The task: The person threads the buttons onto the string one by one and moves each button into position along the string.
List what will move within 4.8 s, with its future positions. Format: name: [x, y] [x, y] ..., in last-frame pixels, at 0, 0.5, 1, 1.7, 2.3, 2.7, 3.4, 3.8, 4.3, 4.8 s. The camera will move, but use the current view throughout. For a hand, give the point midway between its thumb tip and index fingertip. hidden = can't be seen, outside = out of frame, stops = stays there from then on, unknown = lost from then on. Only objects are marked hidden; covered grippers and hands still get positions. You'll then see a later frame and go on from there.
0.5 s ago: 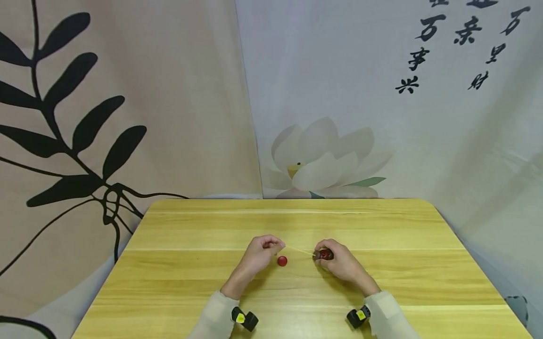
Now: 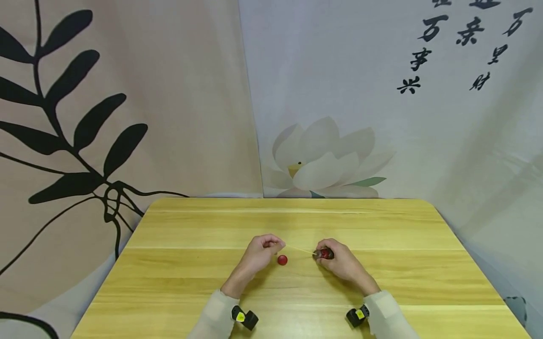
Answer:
right hand: [313, 256] [312, 256] [312, 256] [301, 246] [289, 247] stops

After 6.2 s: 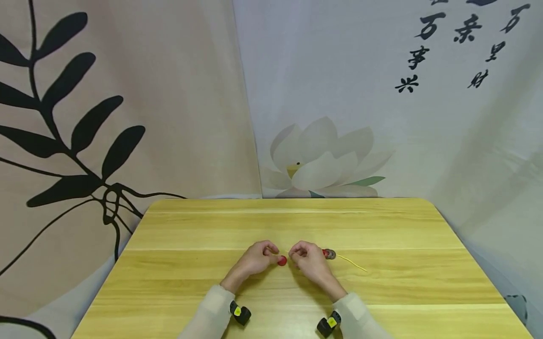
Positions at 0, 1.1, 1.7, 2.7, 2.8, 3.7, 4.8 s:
red round button: [282, 261] [283, 260] [282, 260] [283, 258] [282, 257] [284, 247] [288, 245]

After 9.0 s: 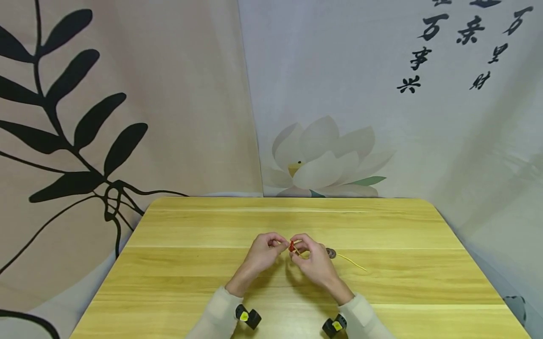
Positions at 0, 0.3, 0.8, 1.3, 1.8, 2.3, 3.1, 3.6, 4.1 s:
red round button: [293, 247] [293, 246] [295, 246] [301, 246] [305, 246] [309, 248] [311, 252] stops
yellow string: [300, 253] [301, 249] [306, 250] [308, 249] [310, 248] [303, 246] [303, 250] stops
left hand: [283, 244] [282, 244] [279, 243] [278, 243] [277, 242] [274, 242] [270, 244] [268, 246] [266, 247]
right hand: [285, 248] [286, 248] [289, 248] [294, 248] [299, 248] [302, 249] [304, 253] stops

